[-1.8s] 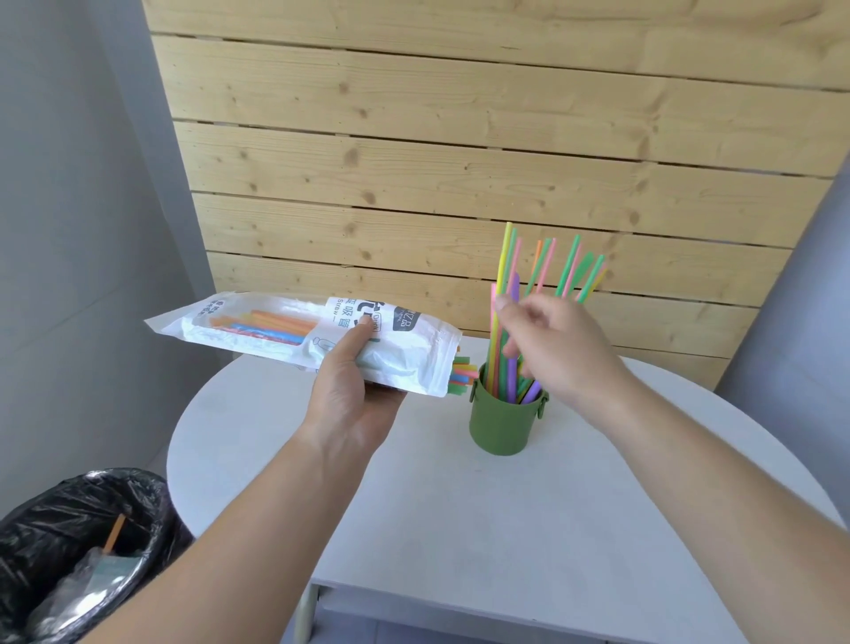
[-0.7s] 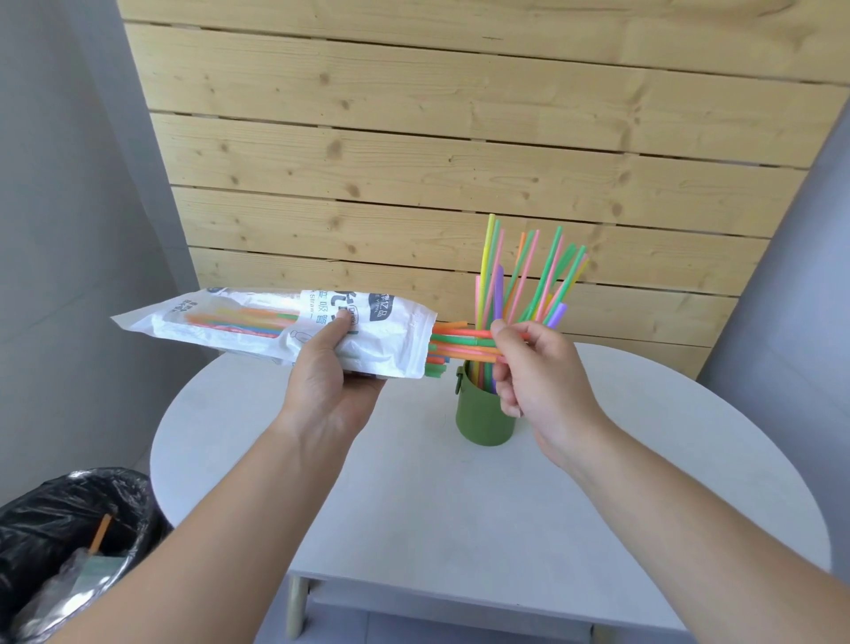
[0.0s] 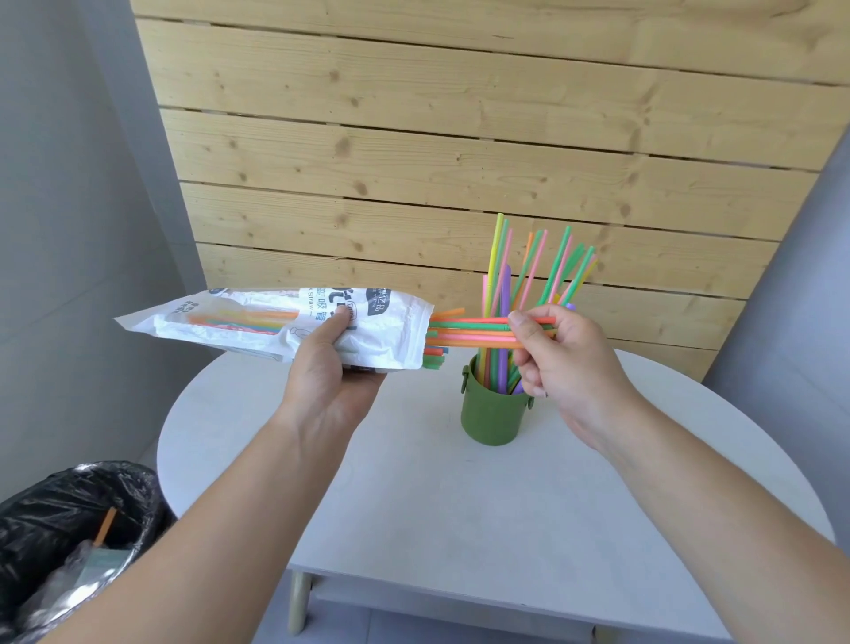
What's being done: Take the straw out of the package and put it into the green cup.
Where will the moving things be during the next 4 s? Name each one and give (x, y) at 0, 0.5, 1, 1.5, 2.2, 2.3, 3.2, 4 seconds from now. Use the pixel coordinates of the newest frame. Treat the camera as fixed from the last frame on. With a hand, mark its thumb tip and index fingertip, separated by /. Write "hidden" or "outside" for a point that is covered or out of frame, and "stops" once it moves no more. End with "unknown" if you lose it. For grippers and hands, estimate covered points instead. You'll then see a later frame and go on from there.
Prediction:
white plastic straw package: (286, 325) (265, 328) (271, 333) (284, 332) (286, 331) (287, 330) (285, 331) (290, 315)
bunch of orange, coral and green straws: (425, 332) (498, 310) (589, 315) (633, 343) (580, 308) (562, 307) (517, 310) (517, 310)
left hand: (364, 309)/(364, 299) (347, 310)/(345, 303) (352, 316)/(352, 309) (363, 316)/(362, 308) (363, 317)/(362, 308) (364, 317)/(365, 309) (362, 316)/(362, 308) (374, 309)/(378, 297)
right hand: (512, 313)/(511, 326) (587, 286)/(589, 296) (679, 280)/(681, 297) (723, 308)/(721, 324) (602, 247)/(624, 263) (576, 246)/(602, 259) (537, 219)/(566, 208) (491, 337)/(488, 356)

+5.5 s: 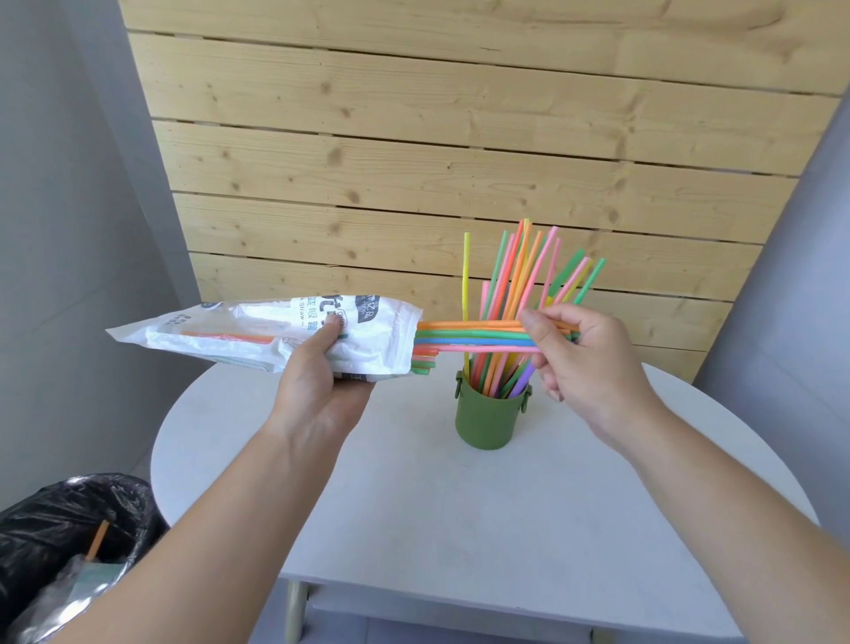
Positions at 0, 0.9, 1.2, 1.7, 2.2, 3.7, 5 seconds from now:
bunch of blue, orange, yellow, green and pink straws: (445, 336) (581, 331) (611, 336) (620, 298) (628, 287) (523, 316) (502, 315)
right hand: (523, 311)/(518, 322) (664, 290)/(658, 308) (693, 292)/(686, 308) (700, 251)/(689, 262) (699, 251)/(694, 252) (522, 248)/(544, 241) (496, 192)/(504, 231)

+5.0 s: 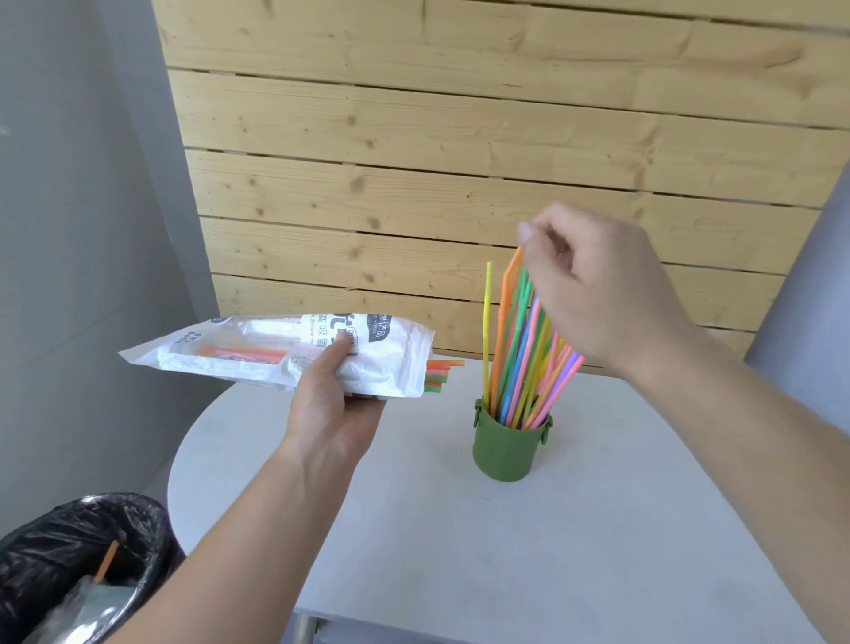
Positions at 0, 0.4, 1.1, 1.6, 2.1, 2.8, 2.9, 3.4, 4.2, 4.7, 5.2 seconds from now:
white plastic straw package: (290, 352) (313, 324) (312, 341) (302, 345) (301, 351) (290, 356) (290, 358) (299, 359) (294, 358) (297, 357) (292, 349)
bunch of coral-red straws: hidden (370, 358) (388, 366) (429, 371) (456, 376) (561, 368) (590, 363) (695, 373) (533, 353) stops
left hand: (365, 337)/(365, 329) (398, 322)/(403, 316) (394, 333)/(398, 326) (383, 331)/(383, 325) (379, 334)/(380, 329) (367, 340)/(368, 333) (366, 343)/(368, 337) (375, 344)/(375, 338) (370, 341)/(369, 331) (372, 342)/(373, 335) (367, 332)/(371, 324)
right hand: (525, 228)/(531, 265) (481, 358)/(469, 400) (497, 366)/(492, 396) (509, 357)/(506, 380) (523, 351)/(523, 374) (613, 333)/(615, 350) (642, 323)/(642, 343) (739, 310)/(727, 319) (512, 286)/(545, 266) (498, 267)/(528, 250) (529, 264)/(539, 300)

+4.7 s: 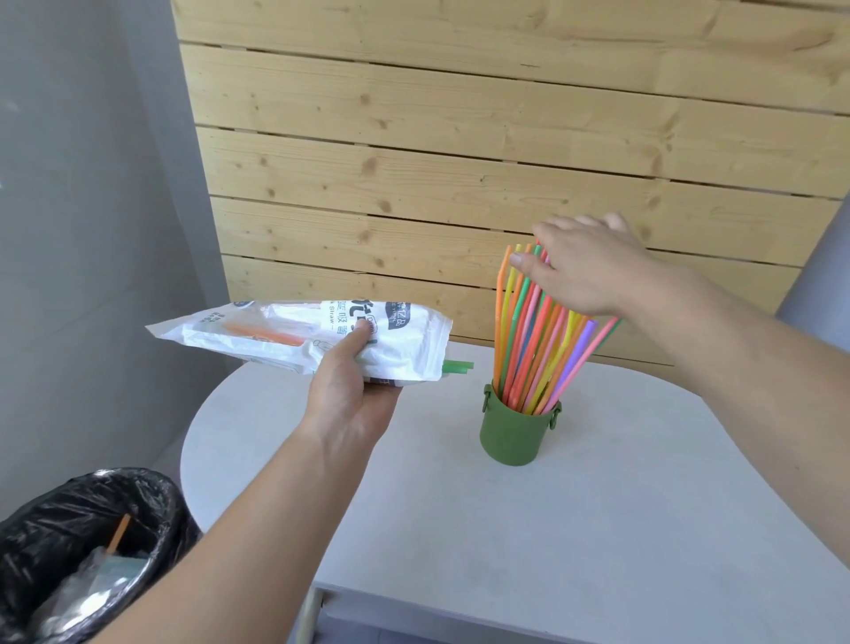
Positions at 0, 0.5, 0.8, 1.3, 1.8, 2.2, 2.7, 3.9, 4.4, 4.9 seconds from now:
white plastic straw package: (309, 337) (305, 328) (322, 298) (339, 274) (308, 315) (314, 323) (302, 326) (326, 337) stops
bunch of green, pink, orange and blue straws: hidden hidden (371, 336) (399, 337) (414, 361) (427, 364) (462, 353) (610, 311) (552, 312) (537, 323)
left hand: (384, 324)/(384, 317) (379, 314)/(383, 306) (408, 304)/(413, 298) (436, 312)/(434, 297) (392, 312)/(394, 303) (395, 321)/(394, 312) (379, 315)/(380, 304) (401, 328)/(407, 320) stops
right hand: (512, 252)/(542, 236) (547, 246)/(555, 284) (529, 357)/(480, 410) (493, 386)/(493, 404) (507, 359)/(498, 384) (504, 360)/(504, 379) (527, 344)/(530, 360) (627, 265)/(654, 271) (545, 255)/(577, 240) (532, 258)/(557, 237)

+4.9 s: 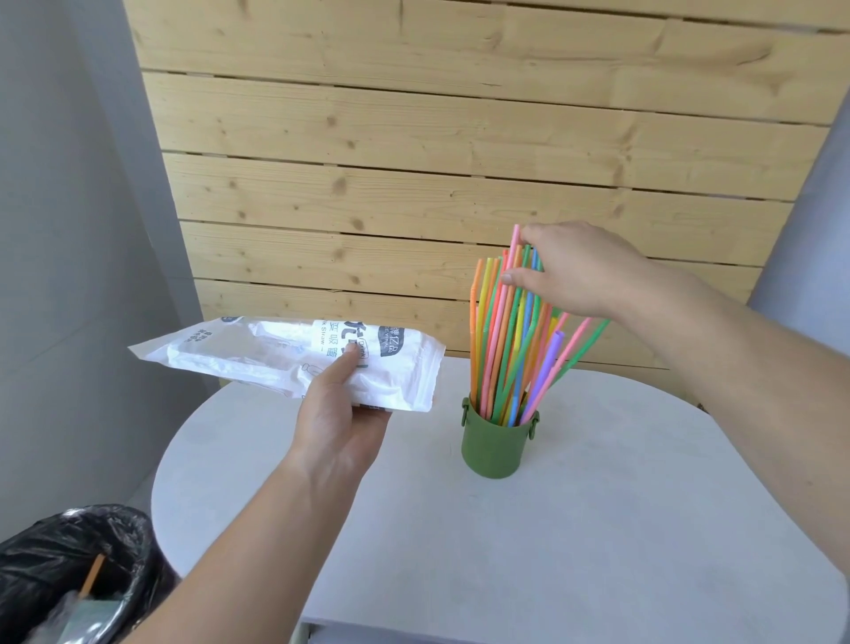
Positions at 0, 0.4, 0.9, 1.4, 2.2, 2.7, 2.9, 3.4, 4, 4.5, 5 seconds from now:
white plastic straw package: (297, 360) (286, 349) (327, 276) (349, 261) (376, 238) (368, 217) (329, 213) (301, 229) (301, 237) (270, 249) (253, 263)
small bunch with thick pink, thin orange and green straws: hidden hidden (352, 328) (398, 315) (387, 306) (394, 305) (374, 322) (360, 340) (372, 342) (384, 357) (405, 367)
left hand: (372, 347)/(374, 337) (363, 337)/(367, 327) (425, 332)/(427, 327) (440, 342)/(443, 323) (434, 327)/(448, 316) (437, 325)/(441, 304) (417, 313)/(423, 293) (405, 311)/(415, 290) (409, 316)/(419, 291) (380, 306)/(388, 289) (362, 306)/(374, 284)
right hand: (500, 271)/(523, 249) (538, 225)/(549, 260) (503, 376)/(431, 394) (476, 390)/(444, 420) (449, 393)/(401, 431) (453, 388)/(398, 428) (454, 390)/(409, 415) (435, 420)/(431, 418) (473, 368)/(451, 392) (458, 388)/(461, 394) (477, 395)/(474, 387)

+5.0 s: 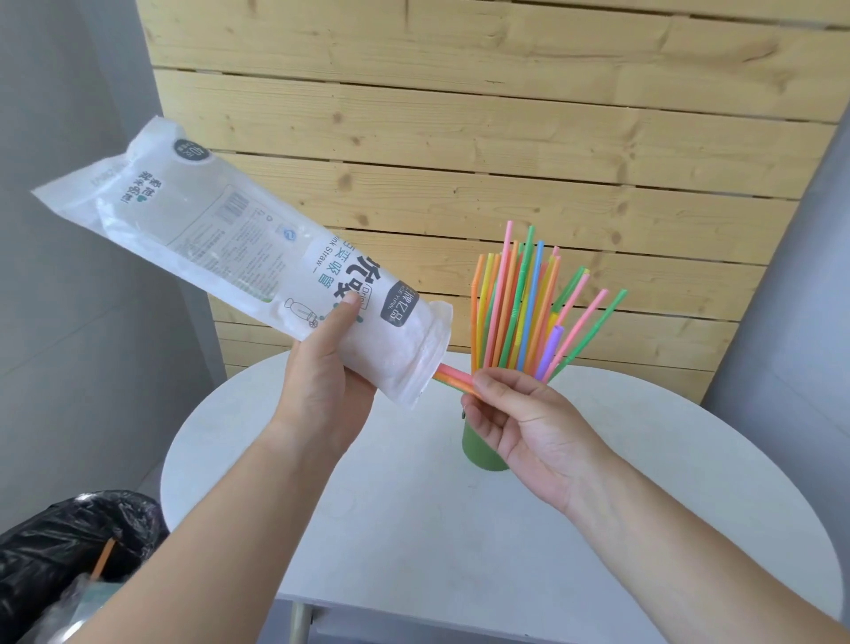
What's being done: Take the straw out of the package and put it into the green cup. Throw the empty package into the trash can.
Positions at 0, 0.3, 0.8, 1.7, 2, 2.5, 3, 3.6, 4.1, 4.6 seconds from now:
white plastic straw package: (259, 256) (226, 276) (254, 303) (256, 308) (261, 309) (264, 310) (238, 301) outside outside (27, 620)
small bunch with thick pink, thin orange and green straws: (405, 359) (478, 346) (615, 331) (513, 339) (512, 341) (513, 352) (513, 352) (513, 352) hidden hidden
left hand: (364, 299)/(376, 278) (332, 300)/(346, 285) (340, 313)/(345, 299) (334, 314)/(341, 300) (338, 315)/(343, 304) (344, 316)/(347, 305) (317, 317)/(337, 298) outside/(54, 454) outside/(45, 595) (46, 584)/(94, 580)
right hand: (475, 387)/(473, 380) (541, 358)/(545, 347) (653, 320)/(657, 314) (492, 311)/(517, 291) (494, 301)/(515, 270) (524, 277)/(528, 257) (491, 285)/(509, 279) (123, 454)/(134, 475) (73, 565)/(88, 581) (95, 549)/(108, 576)

